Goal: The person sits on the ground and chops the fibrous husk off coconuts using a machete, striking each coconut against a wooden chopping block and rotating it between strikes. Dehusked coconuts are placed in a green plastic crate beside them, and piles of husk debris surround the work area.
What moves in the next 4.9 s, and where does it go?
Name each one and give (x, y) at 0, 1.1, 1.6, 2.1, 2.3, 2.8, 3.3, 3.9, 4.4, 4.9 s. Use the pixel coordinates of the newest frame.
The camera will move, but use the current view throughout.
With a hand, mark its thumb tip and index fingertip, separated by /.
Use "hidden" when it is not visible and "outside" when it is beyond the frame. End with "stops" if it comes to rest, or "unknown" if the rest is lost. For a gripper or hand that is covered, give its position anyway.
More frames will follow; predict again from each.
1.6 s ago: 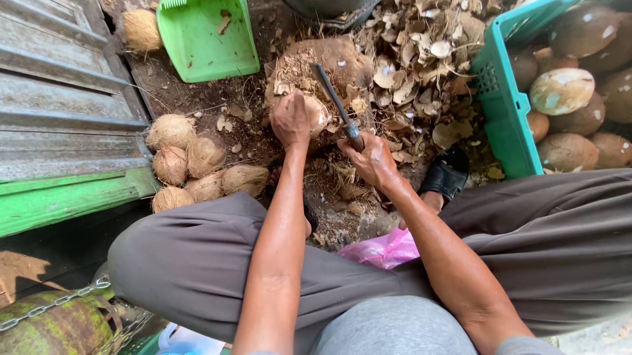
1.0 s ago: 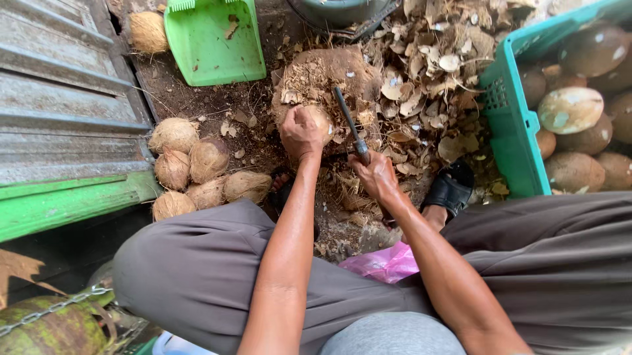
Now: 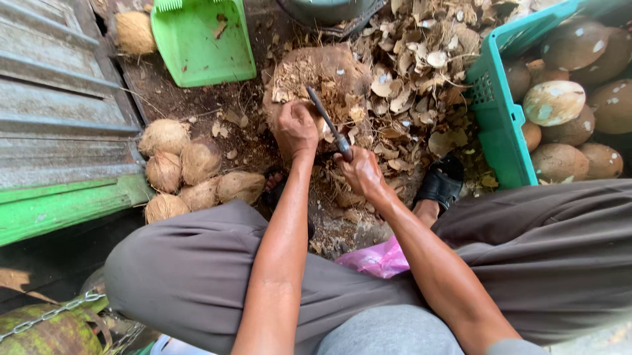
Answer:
machete with a wooden handle: (334, 130) (338, 125) (336, 128) (336, 134) (339, 132) (354, 117) (340, 124) (333, 129) (338, 129) (343, 125)
left hand: (298, 104)/(301, 110) (287, 111)/(292, 109) (299, 109)/(297, 108) (296, 106)/(297, 110) (297, 102)/(293, 106) (286, 105)/(294, 111) (292, 109)/(296, 114) (296, 104)/(297, 110) (299, 105)/(299, 108) (304, 105)/(305, 106)
right hand: (339, 152)/(344, 166) (333, 153)/(343, 167) (337, 157)/(350, 169) (340, 155)/(349, 169) (333, 157)/(346, 169) (343, 147)/(359, 162) (337, 150)/(348, 163) (336, 150)/(345, 164) (337, 147)/(346, 161) (343, 160)/(356, 167)

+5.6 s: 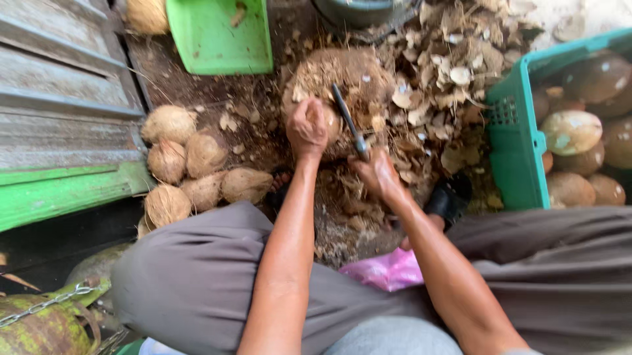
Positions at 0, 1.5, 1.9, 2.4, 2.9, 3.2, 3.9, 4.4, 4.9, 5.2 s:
machete with a wooden handle: (354, 129) (350, 145) (352, 137) (351, 130) (360, 133) (357, 129) (397, 117) (386, 118) (353, 133) (345, 141)
partly shelled coconut: (319, 121) (316, 131) (321, 131) (321, 125) (316, 128) (306, 129) (316, 134) (308, 128) (312, 129) (315, 128)
left hand: (319, 103)/(319, 104) (312, 106)/(314, 119) (315, 108)/(319, 118) (313, 106)/(315, 117) (334, 116)/(313, 112) (305, 119)/(301, 100) (334, 122)/(308, 109) (311, 110)/(293, 97) (293, 105)/(300, 123) (301, 105)/(307, 119)
right hand: (349, 157)/(360, 168) (356, 163)/(360, 173) (349, 157)/(360, 174) (348, 154)/(356, 169) (352, 159)/(364, 169) (350, 154)/(360, 166) (380, 140)/(387, 152) (375, 143)/(384, 152) (351, 157)/(362, 165) (344, 162)/(357, 172)

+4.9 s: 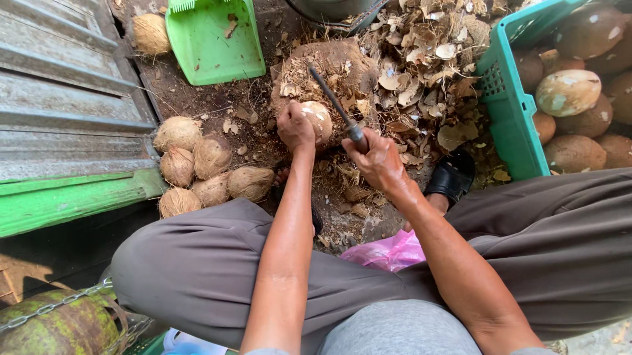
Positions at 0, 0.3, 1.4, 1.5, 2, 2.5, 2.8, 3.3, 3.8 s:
machete with a wooden handle: (348, 120) (341, 130) (348, 131) (342, 132) (339, 131) (338, 128) (342, 127) (347, 120) (354, 111)
left hand: (290, 102)/(299, 119) (297, 101)/(305, 114) (292, 108)/(302, 120) (293, 105)/(301, 123) (302, 103)/(297, 112) (295, 104)/(298, 117) (292, 108)/(298, 117) (295, 109)/(301, 118) (317, 111)/(289, 116)
right hand: (348, 144)/(360, 151) (342, 150)/(356, 160) (341, 156)/(354, 168) (340, 156)/(353, 168) (336, 157)/(349, 167) (339, 151)/(350, 161) (341, 150)/(355, 160) (346, 144)/(361, 157) (350, 139)/(361, 153)

